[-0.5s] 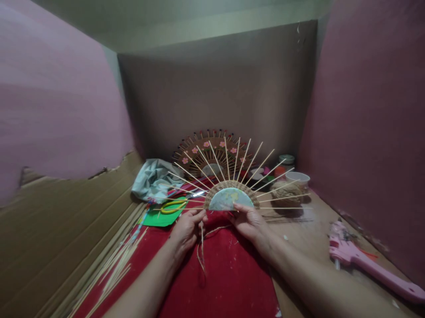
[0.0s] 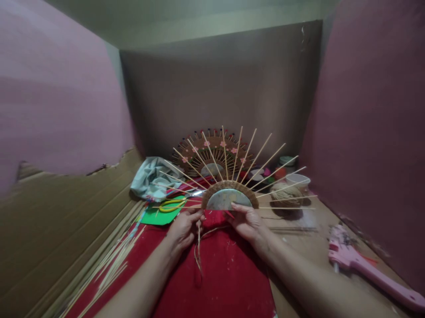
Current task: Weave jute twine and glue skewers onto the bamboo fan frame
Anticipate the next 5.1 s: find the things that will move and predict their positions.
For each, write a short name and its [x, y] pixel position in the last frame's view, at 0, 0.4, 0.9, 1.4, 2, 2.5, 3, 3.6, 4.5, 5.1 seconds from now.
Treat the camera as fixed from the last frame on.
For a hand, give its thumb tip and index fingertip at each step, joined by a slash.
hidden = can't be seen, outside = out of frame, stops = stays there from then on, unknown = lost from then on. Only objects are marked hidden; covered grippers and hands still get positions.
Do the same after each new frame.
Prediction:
left hand: [205, 211]/[204, 209] [206, 210]/[203, 213] [206, 210]/[206, 210] [206, 210]/[207, 211] [206, 210]/[206, 213] [207, 209]/[205, 214] [207, 210]/[206, 215] [207, 209]/[206, 214] [208, 211]/[211, 210] [210, 212]/[212, 213]
right hand: [231, 206]/[234, 200] [231, 205]/[235, 201] [230, 206]/[235, 200] [230, 207]/[234, 201] [229, 207]/[233, 203] [230, 207]/[234, 202] [230, 207]/[233, 201] [230, 207]/[234, 202] [230, 206]/[233, 202] [235, 196]/[233, 197]

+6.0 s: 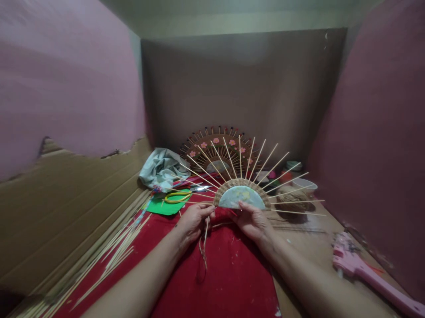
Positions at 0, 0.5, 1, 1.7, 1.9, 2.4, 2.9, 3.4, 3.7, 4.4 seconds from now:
bamboo fan frame with pale blue center: [240, 192] [241, 192] [245, 192] [252, 193] [253, 193] [254, 194] [256, 194] [253, 196] stops
jute twine strand: [205, 244] [204, 243] [207, 246] [206, 255] [203, 253] [199, 254] [201, 245] [222, 229] [221, 229] [222, 233]
left hand: [218, 207]/[216, 212] [219, 206]/[217, 212] [221, 208]/[224, 206] [228, 218]/[229, 222] [227, 219]/[230, 222] [225, 221]/[226, 225] [220, 216]/[214, 226] [222, 216]/[221, 214] [221, 214]/[222, 218] [221, 215]/[222, 220]
right hand: [238, 202]/[241, 201] [237, 202]/[240, 201] [236, 202]/[236, 201] [232, 204]/[230, 204] [232, 205]/[230, 204] [234, 205]/[232, 204] [234, 205]/[233, 203] [232, 208]/[230, 206] [232, 209]/[232, 208] [232, 210]/[233, 210]

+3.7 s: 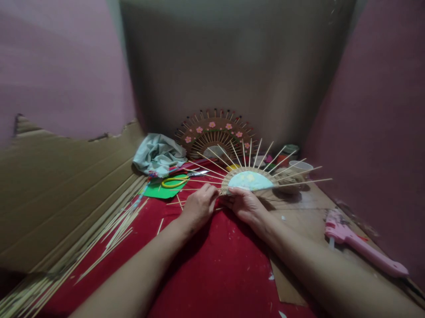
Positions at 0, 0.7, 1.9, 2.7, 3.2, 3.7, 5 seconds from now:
jute twine strand: [218, 209] [218, 213] [219, 227] stops
pink hot glue gun: [348, 236] [348, 236] [314, 232] [246, 214] [244, 215] stops
right hand: [228, 190]/[228, 189] [228, 191]/[229, 191] [306, 244]/[289, 212] [244, 217]/[234, 204] [243, 218]/[234, 205] [241, 219]/[236, 208] [242, 221]/[234, 211]

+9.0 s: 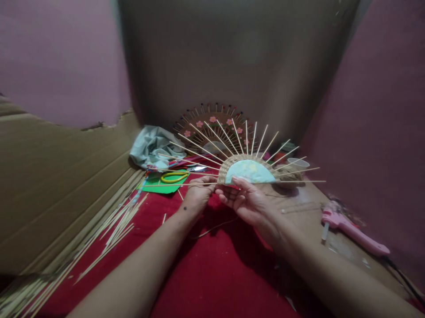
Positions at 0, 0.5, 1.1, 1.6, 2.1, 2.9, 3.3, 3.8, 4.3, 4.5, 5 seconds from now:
jute twine strand: [214, 229] [218, 225] [224, 220] [225, 221] [225, 220] [226, 220] [225, 220] [224, 220] [223, 219] [217, 225] [212, 225]
right hand: [231, 179]/[231, 180] [234, 177]/[235, 177] [236, 178]/[235, 178] [235, 179]/[233, 180] [234, 180]/[233, 181] [235, 180]/[234, 180] [235, 179]/[233, 180] [229, 191]/[227, 188] [223, 195]/[225, 196] [224, 194]/[228, 197] [228, 182]/[233, 190]

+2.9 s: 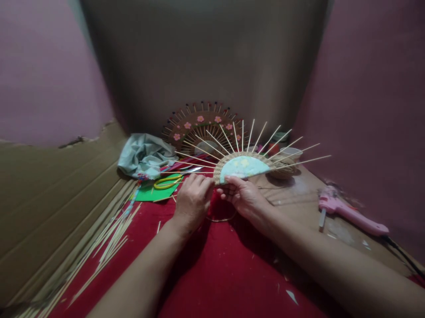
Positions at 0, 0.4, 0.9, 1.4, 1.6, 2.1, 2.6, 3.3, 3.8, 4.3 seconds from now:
jute twine strand: [220, 221] [219, 221] [218, 221] [218, 221] [212, 228] [207, 228] [205, 231] [208, 225] [209, 225] [214, 226]
yellow and red handled scissors: [175, 179] [175, 179] [175, 179] [175, 179] [175, 179] [175, 179] [175, 179] [174, 186] [173, 191] [171, 219]
left hand: [214, 186]/[214, 188] [213, 186]/[213, 190] [209, 185]/[212, 189] [211, 185]/[212, 190] [211, 185]/[212, 191] [206, 187]/[209, 180] [122, 214]/[129, 215] unknown
right hand: [225, 178]/[224, 179] [225, 177]/[224, 179] [221, 191]/[219, 188] [214, 195]/[217, 196] [215, 195]/[220, 197] [219, 181]/[225, 188] [220, 179]/[220, 182] [226, 172]/[221, 177] [223, 180]/[224, 179] [223, 183]/[227, 182]

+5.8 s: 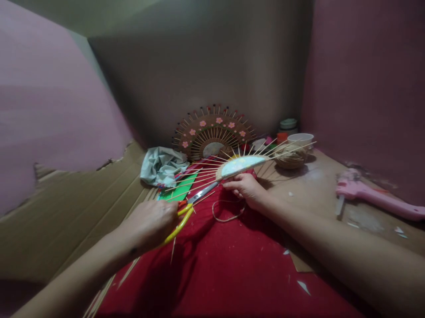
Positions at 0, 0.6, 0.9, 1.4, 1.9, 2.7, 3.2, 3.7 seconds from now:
yellow and red handled scissors: [187, 206] [185, 210] [178, 207] [169, 214] stops
left hand: [179, 214]/[176, 218] [179, 221]/[175, 229] [175, 216]/[167, 218] [200, 208]/[205, 206] [212, 190]/[210, 188] [211, 188]/[210, 185] [209, 186]/[210, 187] [209, 185]/[207, 188]
right hand: [223, 186]/[226, 186] [228, 190]/[232, 190] [227, 193]/[223, 187] [233, 167]/[231, 170] [225, 172]/[223, 173] [225, 174]/[221, 175] [223, 173]/[223, 175] [222, 179]/[218, 179]

